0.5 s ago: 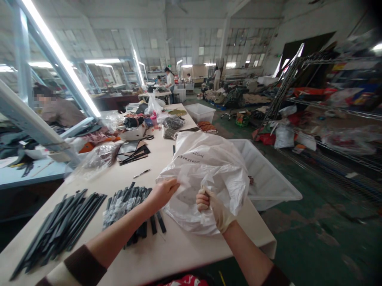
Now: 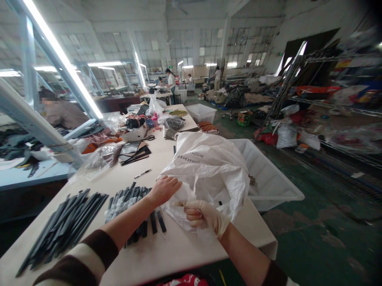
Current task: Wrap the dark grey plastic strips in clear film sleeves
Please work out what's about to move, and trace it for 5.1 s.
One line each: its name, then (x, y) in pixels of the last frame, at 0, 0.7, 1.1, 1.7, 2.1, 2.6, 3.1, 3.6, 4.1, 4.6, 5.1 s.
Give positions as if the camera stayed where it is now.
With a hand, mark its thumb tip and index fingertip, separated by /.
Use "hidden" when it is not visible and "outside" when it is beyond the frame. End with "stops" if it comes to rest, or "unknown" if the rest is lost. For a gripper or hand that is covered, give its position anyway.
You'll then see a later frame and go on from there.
bunch of clear film sleeves: (190, 205) (190, 198) (188, 199) (181, 202) (185, 201) (194, 201) (190, 204) (189, 208) (187, 202) (178, 204) (154, 208)
left hand: (177, 187)/(179, 188) (182, 183)/(183, 189) (182, 181)/(179, 188) (176, 177)/(176, 177) (179, 174)/(178, 174) (187, 196)/(193, 197) (179, 207)/(192, 194) (187, 196)/(187, 199) (170, 168)/(169, 172) (169, 176)/(172, 174) (148, 182)/(150, 183)
right hand: (184, 207)/(179, 209) (192, 200)/(189, 191) (185, 208)/(182, 197) (176, 225)/(171, 215) (180, 202)/(181, 208) (192, 191)/(189, 197) (191, 192)/(190, 195) (189, 194)/(193, 205) (181, 214)/(180, 217) (171, 211)/(172, 219) (154, 194)/(150, 192)

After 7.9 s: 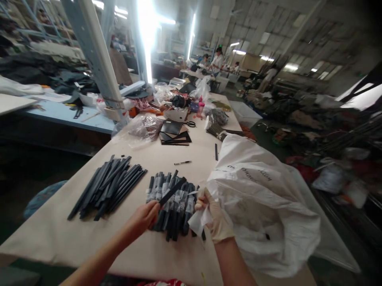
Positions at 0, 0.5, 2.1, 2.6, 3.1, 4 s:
bunch of clear film sleeves: (201, 214) (210, 227) (188, 221) (188, 225) (187, 232) (215, 229)
dark grey plastic strip: (168, 195) (190, 219) (136, 206) stops
bunch of dark grey plastic strips: hidden hidden (122, 190) (133, 193) (168, 195) (184, 254)
left hand: (158, 203)/(159, 212) (181, 230)/(179, 241) (127, 192)/(130, 190) (138, 192)/(139, 192) (179, 202)/(176, 196) (191, 268)/(180, 271)
right hand: (205, 188)/(205, 196) (202, 204)/(204, 214) (192, 197)/(190, 193) unknown

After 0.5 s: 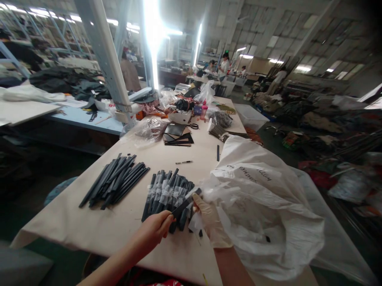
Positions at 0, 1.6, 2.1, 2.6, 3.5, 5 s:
bunch of clear film sleeves: (198, 214) (181, 211) (179, 213) (176, 216) (202, 215) (168, 205)
dark grey plastic strip: (181, 207) (136, 198) stops
bunch of dark grey plastic strips: hidden (125, 183) (134, 184) (163, 185) (170, 231) (138, 211)
left hand: (172, 215)/(170, 225) (130, 185)/(133, 184) (139, 184)/(140, 184) (172, 191)/(170, 187) (174, 241)/(167, 247) (148, 215)/(145, 219)
right hand: (192, 194)/(195, 203) (186, 190)/(185, 187) unknown

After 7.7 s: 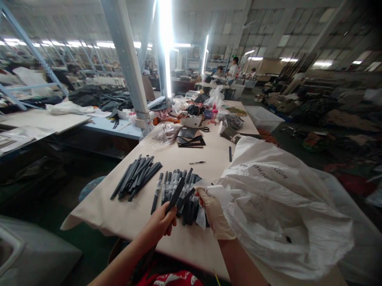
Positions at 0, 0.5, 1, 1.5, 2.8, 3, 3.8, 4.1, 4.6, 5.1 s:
bunch of clear film sleeves: (203, 207) (204, 210) hidden hidden (191, 193) (196, 195) (207, 188) (202, 189) (188, 194) (188, 197)
bunch of dark grey plastic strips: (168, 211) (174, 208) (179, 205) (175, 201) (174, 193) (178, 193) (184, 204) (178, 198) (165, 200) (158, 200)
left hand: (178, 207)/(175, 218) (182, 208)/(178, 220) (189, 206)/(186, 210) (183, 203)/(178, 208) (183, 194)/(180, 198) (186, 191)/(183, 196) (191, 205)/(189, 215) (183, 200)/(182, 199) (175, 198)/(171, 207) (166, 186)/(166, 191)

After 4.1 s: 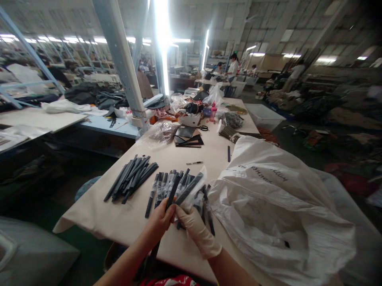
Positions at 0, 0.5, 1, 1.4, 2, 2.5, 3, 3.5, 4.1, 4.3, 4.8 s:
bunch of clear film sleeves: (195, 195) (180, 200) (181, 202) (191, 198) (208, 203) (206, 197) (197, 195) (194, 197) (201, 200) (197, 203) (178, 213)
bunch of dark grey plastic strips: (168, 205) (155, 206) (151, 204) (174, 211) (189, 212) (181, 208) (173, 212) (162, 214) (182, 211) (189, 203) (165, 194)
left hand: (173, 207)/(174, 206) (166, 205)/(162, 213) (160, 189)/(160, 194) (185, 203)/(182, 212) (200, 210)/(195, 214) (185, 205)/(186, 215) (173, 215)/(174, 217) (170, 213)/(170, 211) (179, 216)/(175, 224) (180, 214)/(177, 223) (162, 202)/(163, 209)
right hand: (183, 200)/(184, 205) (174, 189)/(172, 198) (187, 183)/(186, 180) (188, 188)/(186, 182) (200, 200)/(201, 212) (204, 192)/(204, 201) (197, 190)/(197, 196) (189, 196)/(186, 199) (187, 205)/(182, 200) (193, 197)/(183, 200) (187, 199)/(180, 203)

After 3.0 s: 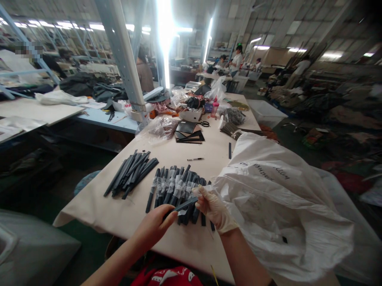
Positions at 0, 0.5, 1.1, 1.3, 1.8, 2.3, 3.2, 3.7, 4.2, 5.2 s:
bunch of clear film sleeves: (201, 192) (197, 195) (205, 197) (200, 200) (180, 209) (177, 214) (187, 201) (189, 193) (201, 196) hidden
bunch of dark grey plastic strips: (175, 209) (164, 211) (185, 209) (192, 200) (166, 190) (162, 188) hidden hidden hidden hidden
bunch of dark grey plastic strips: hidden hidden hidden hidden hidden (138, 176) (138, 174) (136, 201) (151, 220) (167, 214)
left hand: (176, 212)/(177, 214) (173, 210)/(172, 208) (182, 213)/(178, 222) (183, 211)/(179, 220) (164, 198)/(165, 205) (156, 193)/(158, 192) (145, 174)/(143, 173) (146, 206)/(145, 210) (158, 228)/(156, 232) (173, 219)/(174, 220)
right hand: (201, 187)/(200, 193) (192, 193)/(189, 196) (191, 202)/(185, 197) (197, 195)/(186, 197) (189, 196)/(182, 199) (173, 215)/(173, 222) (186, 200)/(188, 203) (188, 188)/(188, 193) (199, 195)/(200, 202) unknown

